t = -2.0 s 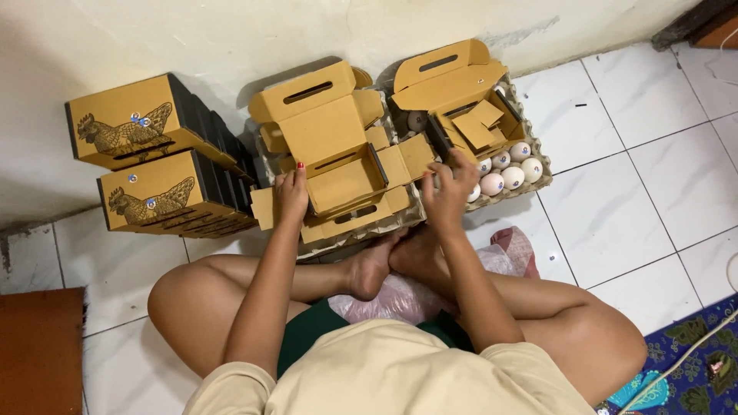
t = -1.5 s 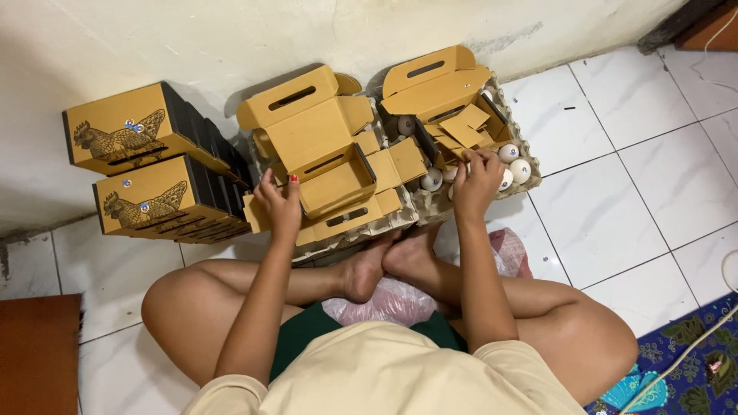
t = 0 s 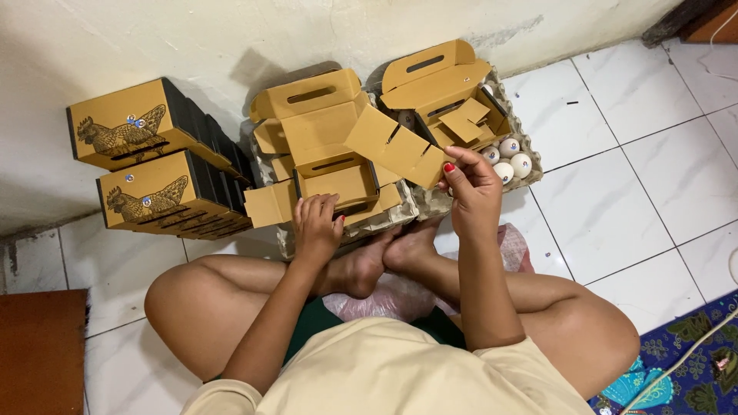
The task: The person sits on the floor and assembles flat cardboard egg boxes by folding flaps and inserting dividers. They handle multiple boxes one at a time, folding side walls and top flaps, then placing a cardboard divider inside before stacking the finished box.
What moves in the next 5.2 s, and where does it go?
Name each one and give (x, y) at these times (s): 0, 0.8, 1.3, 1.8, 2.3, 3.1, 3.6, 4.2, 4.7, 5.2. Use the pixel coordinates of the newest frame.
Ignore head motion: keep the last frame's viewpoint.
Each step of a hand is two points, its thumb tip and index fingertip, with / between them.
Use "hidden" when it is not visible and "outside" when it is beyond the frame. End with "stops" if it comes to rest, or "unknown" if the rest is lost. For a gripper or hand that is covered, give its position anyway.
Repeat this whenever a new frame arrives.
long slotted cardboard divider: (395, 146) (339, 203) (334, 189) (332, 183) (330, 180) (330, 178) (328, 175) (337, 183) stops
short slotted cardboard divider: (466, 119) (466, 119) (466, 119) (466, 119) (466, 119) (466, 119) (466, 119) (462, 117) (471, 113) (391, 144)
left hand: (341, 218)/(336, 197) (348, 223)/(342, 197) (349, 223)/(342, 196) (350, 224)/(343, 198) (350, 223)/(343, 196) (350, 226)/(340, 190) (358, 215)/(345, 175) (354, 210)/(344, 173) stops
right hand: (446, 165)/(449, 149) (376, 186)/(362, 180) (372, 175)/(357, 174) (363, 178)/(355, 171) (361, 178)/(354, 174) (348, 181)/(352, 179) (350, 178)/(352, 178) (445, 132)/(435, 127) (459, 148)/(469, 126) (403, 171)/(404, 146)

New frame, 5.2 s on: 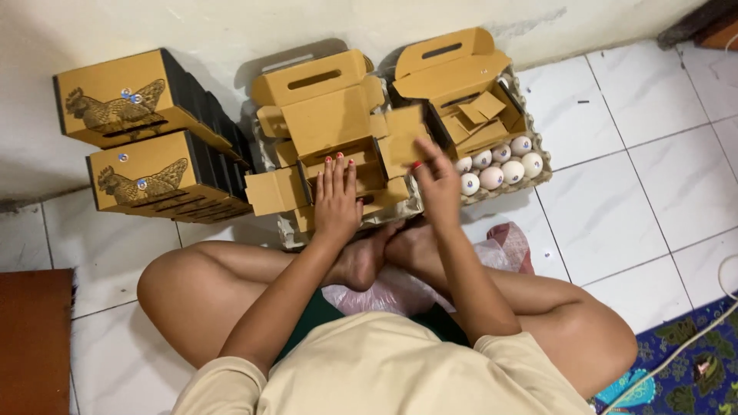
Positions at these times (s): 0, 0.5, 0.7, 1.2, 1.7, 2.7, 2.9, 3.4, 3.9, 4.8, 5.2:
short slotted cardboard divider: (406, 136) (347, 167) (356, 164) (349, 159) (354, 163) stops
long slotted cardboard divider: hidden (478, 138) (478, 138) (478, 138) (478, 138) (478, 138) (478, 138) (478, 138) (478, 130) (478, 120) (484, 96)
right hand: (416, 166)/(420, 140) (372, 186)/(361, 164) (378, 184)/(367, 156) (369, 182)/(357, 161) (377, 182)/(365, 160) (365, 188)/(356, 171) (361, 189)/(355, 170) (356, 188)/(366, 186) (465, 120)/(463, 116) (476, 101)/(503, 97) (455, 111)/(466, 108)

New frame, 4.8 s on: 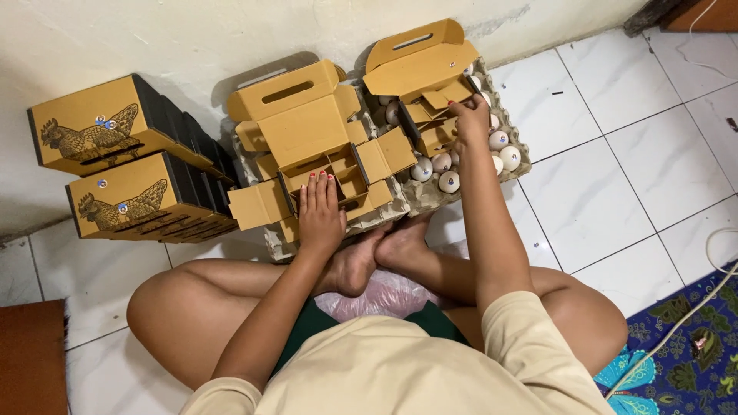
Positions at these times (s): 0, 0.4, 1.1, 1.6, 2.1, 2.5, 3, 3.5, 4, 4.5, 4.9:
short slotted cardboard divider: (438, 100) (434, 102) (456, 103) (445, 115) (441, 123) (439, 130) (450, 133) (451, 131) (446, 134) (447, 131) (441, 130)
long slotted cardboard divider: (452, 119) (455, 95) (482, 72) (462, 80) (458, 92) (460, 96) (457, 99) (452, 99) (431, 114) stops
right hand: (448, 101)/(475, 94) (428, 112)/(438, 108) (480, 84)/(484, 81) (481, 77)/(472, 81) (469, 92)/(482, 93) (471, 100)/(474, 83) (470, 101)/(472, 94) (474, 96)/(469, 83) (469, 89)/(483, 86) (438, 146)/(470, 127) (449, 150)/(462, 128)

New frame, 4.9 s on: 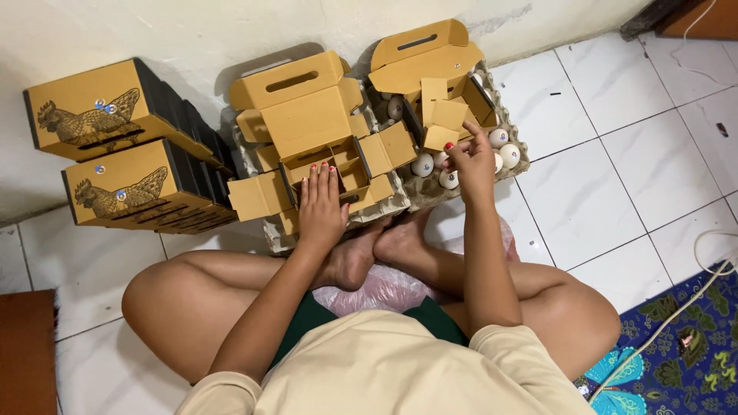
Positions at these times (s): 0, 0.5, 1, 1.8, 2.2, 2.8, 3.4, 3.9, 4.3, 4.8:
short slotted cardboard divider: (445, 126) (344, 162) (319, 173) (317, 174) (319, 172) (318, 175) (321, 176) (321, 176) (320, 174) (317, 168)
left hand: (345, 205)/(333, 170) (334, 204)/(310, 166) (318, 212)/(303, 173) (310, 218)/(305, 172) (315, 215)/(306, 171) (327, 211)/(303, 171) (330, 193)/(319, 163) (332, 192)/(318, 161) (338, 183)/(321, 154) (367, 199)/(343, 162)
right hand: (452, 146)/(466, 124) (357, 180)/(360, 151) (332, 185)/(321, 162) (324, 196)/(319, 173) (329, 196)/(321, 176) (350, 183)/(340, 162) (352, 185)/(340, 163) (350, 183)/(343, 160) (350, 183)/(343, 161) (381, 167)/(385, 156)

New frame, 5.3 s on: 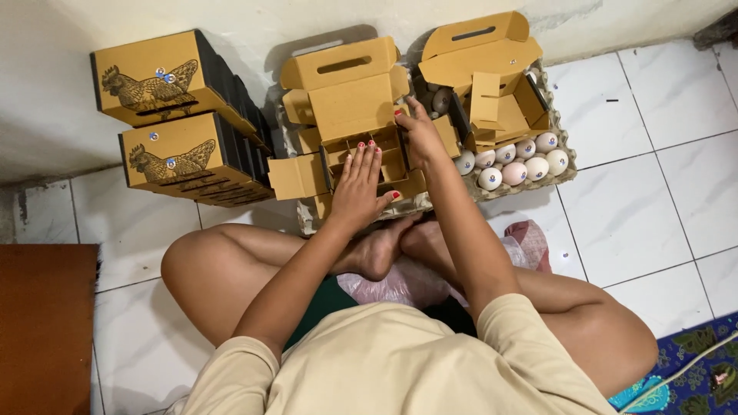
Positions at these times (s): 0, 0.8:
right hand: (396, 115)/(410, 96) (400, 141)/(404, 128)

